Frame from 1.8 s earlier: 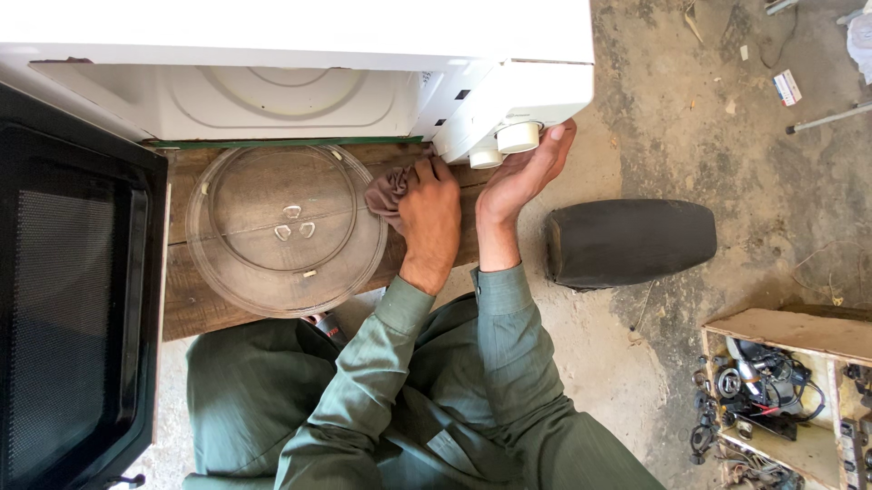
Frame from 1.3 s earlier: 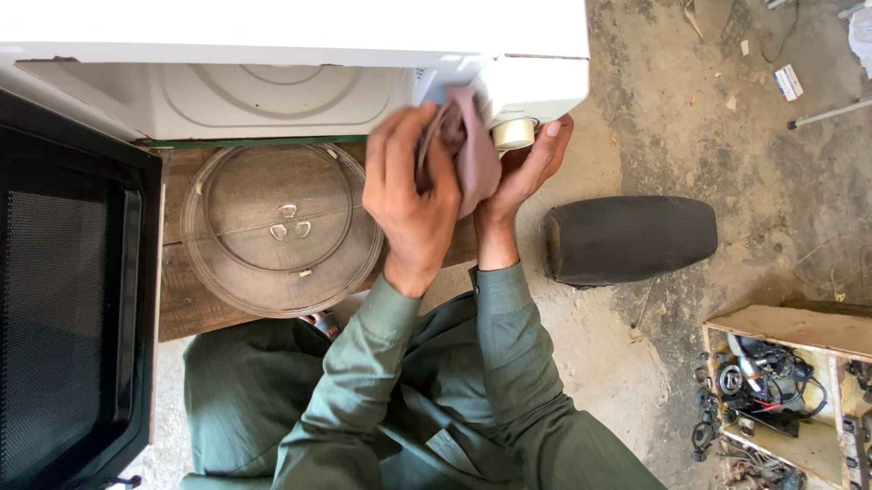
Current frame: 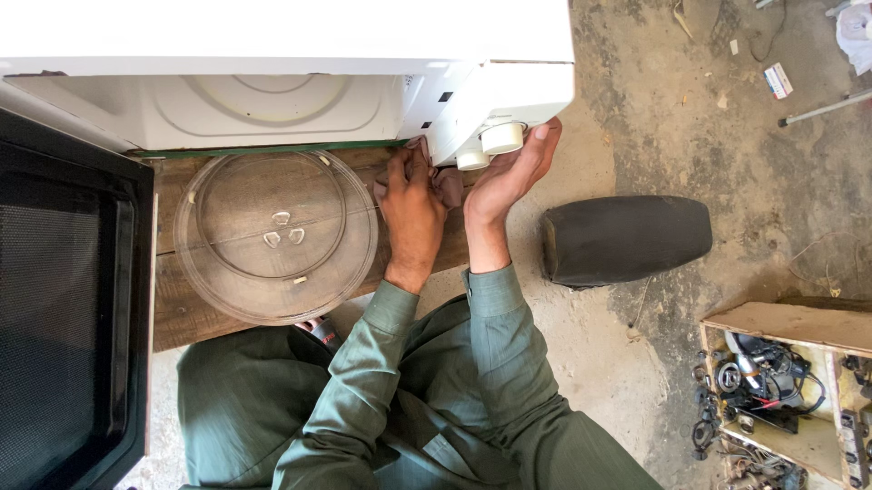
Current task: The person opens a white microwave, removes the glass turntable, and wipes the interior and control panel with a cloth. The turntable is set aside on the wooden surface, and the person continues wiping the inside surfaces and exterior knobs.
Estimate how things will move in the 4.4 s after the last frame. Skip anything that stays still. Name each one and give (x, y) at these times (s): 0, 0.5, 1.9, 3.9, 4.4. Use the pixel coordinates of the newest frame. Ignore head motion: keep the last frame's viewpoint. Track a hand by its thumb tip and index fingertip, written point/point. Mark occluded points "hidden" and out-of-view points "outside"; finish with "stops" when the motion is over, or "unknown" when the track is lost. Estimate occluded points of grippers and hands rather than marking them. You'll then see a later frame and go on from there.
mauve cleaning cloth: (431, 177) (440, 187) (407, 145) (80, 137) (375, 127)
left hand: (428, 183)/(417, 145) (434, 192)/(418, 160) (320, 159)/(326, 143) (213, 135)/(203, 109) (296, 173)/(299, 161)
right hand: (543, 133)/(529, 109) (542, 134)/(529, 109) (427, 154)/(433, 137) (98, 102)/(91, 85) (392, 92)/(405, 95)

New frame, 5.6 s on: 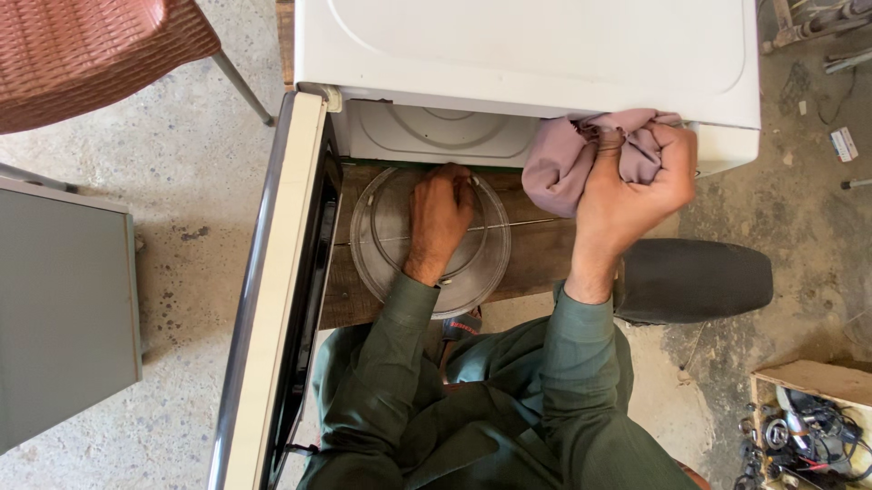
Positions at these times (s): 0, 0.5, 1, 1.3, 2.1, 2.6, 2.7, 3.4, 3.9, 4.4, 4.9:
mauve cleaning cloth: (589, 157) (407, 144) (466, 135) (487, 124) hidden hidden hidden (470, 131) (491, 133) (511, 135) (417, 128)
left hand: (463, 183)/(465, 174) (460, 141)/(453, 120) (454, 180)/(459, 172) (456, 177)/(461, 167) (454, 178)/(461, 169) (456, 178)/(461, 169) (456, 178)/(461, 169) (453, 186)/(459, 167) (450, 170)/(457, 176) (441, 171)/(452, 170) (447, 184)/(451, 171)
right hand: (608, 124)/(624, 144) (418, 115)/(431, 117) (485, 129)/(484, 122) (478, 151)/(477, 132) (417, 89)/(422, 76) (487, 90)/(494, 87) (486, 90)/(492, 85) (478, 116)/(482, 93) (505, 88)/(502, 66) (455, 138)/(455, 130) (452, 121)/(448, 104)

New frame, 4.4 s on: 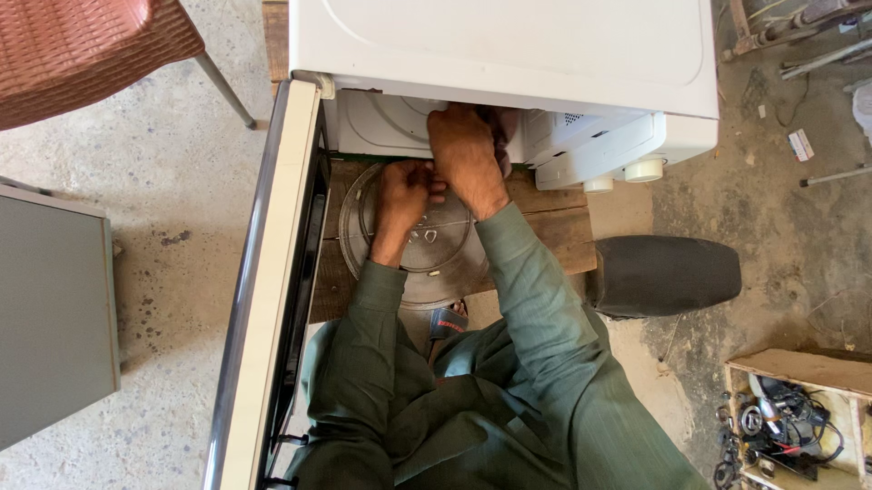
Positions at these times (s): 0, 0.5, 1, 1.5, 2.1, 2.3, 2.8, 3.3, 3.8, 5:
mauve cleaning cloth: (496, 133) (405, 127) (387, 118) (370, 109) (385, 127) (374, 115) (368, 122) (362, 130) hidden (428, 121)
left hand: (429, 169)/(440, 169) (435, 183)/(438, 170) (417, 168)/(427, 181) (420, 170)/(428, 183) (422, 174)/(423, 185) (420, 176)/(423, 187) (417, 181)/(416, 181) (421, 180)/(424, 185) stops
right hand: (442, 137)/(442, 129) (440, 121)/(435, 104) (458, 103)/(462, 96) (365, 106)/(371, 110) (395, 93)/(381, 82) (410, 58)/(392, 54) (343, 64)/(346, 60) (367, 134)/(344, 100) (466, 85)/(466, 72) (437, 146)/(420, 114)

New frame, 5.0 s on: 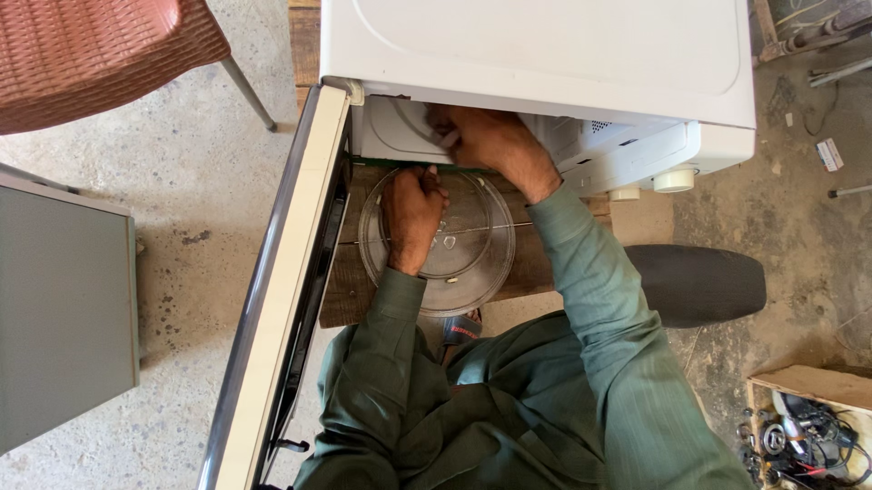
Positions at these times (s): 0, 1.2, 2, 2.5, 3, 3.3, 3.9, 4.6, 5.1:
mauve cleaning cloth: (444, 127) (484, 154) (572, 151) (597, 162) (591, 169) (595, 171) (611, 169) (589, 153) (627, 140)
left hand: (435, 169)/(442, 190) (495, 177)/(458, 131) (570, 114)/(565, 128) (582, 142)/(579, 124) (578, 137)/(573, 123) (581, 153)/(577, 133) (599, 150)/(591, 130) (603, 179)/(615, 162) (642, 176)/(661, 140)
right hand: (452, 152)/(436, 119) (513, 181)/(497, 142) (680, 190)/(675, 168) (646, 187)/(659, 166) (656, 190)/(656, 168) (649, 184)/(655, 167) (660, 187)/(656, 164) (681, 198)/(693, 169) (650, 191)/(709, 170)

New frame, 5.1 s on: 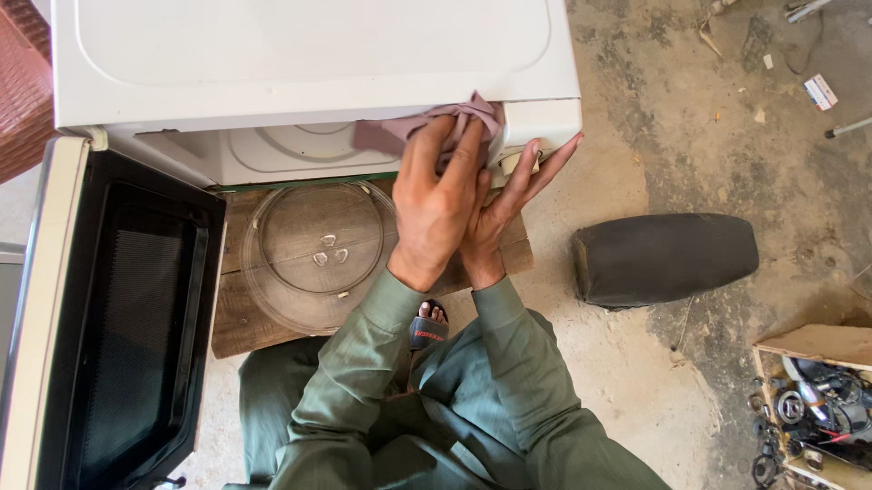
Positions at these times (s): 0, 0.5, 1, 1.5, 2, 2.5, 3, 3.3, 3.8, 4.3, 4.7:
mauve cleaning cloth: (439, 128) (405, 159) (439, 127) (401, 174) (440, 131) (403, 178) (458, 132) (450, 147) (457, 133) (439, 150) (426, 161)
left hand: (473, 163)/(470, 123) (447, 185)/(453, 155) (472, 154)/(480, 118) (448, 185)/(452, 162) (467, 151)/(476, 120) (445, 187)/(449, 165) (473, 165)/(485, 130) (479, 172)/(479, 145) (476, 162)/(485, 136) (466, 175)/(472, 151) (455, 182)/(463, 160)
right hand: (487, 177)/(535, 145) (503, 190)/(534, 133) (504, 197)/(534, 138) (505, 191)/(534, 133) (506, 196)/(534, 135) (504, 193)/(535, 134) (510, 197)/(535, 138) (510, 202)/(533, 136) (509, 201)/(534, 136) (504, 199)/(532, 135) (504, 196)/(532, 131)

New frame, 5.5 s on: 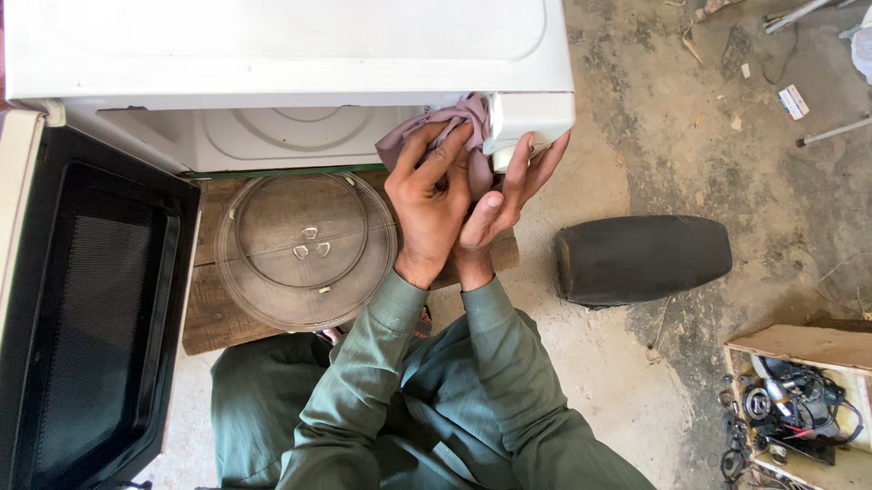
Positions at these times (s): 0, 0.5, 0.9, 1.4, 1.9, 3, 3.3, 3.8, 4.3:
mauve cleaning cloth: (447, 133) (431, 163) (425, 184) (449, 229) (470, 103) (258, 119) (211, 120) (387, 106) (298, 106)
left hand: (462, 146)/(465, 122) (444, 169)/(448, 147) (434, 185)/(434, 163) (438, 212)/(449, 186) (478, 157)/(480, 116) (275, 129)/(266, 112) (227, 131)/(211, 110) (410, 127)/(406, 105) (328, 117)/(311, 102)

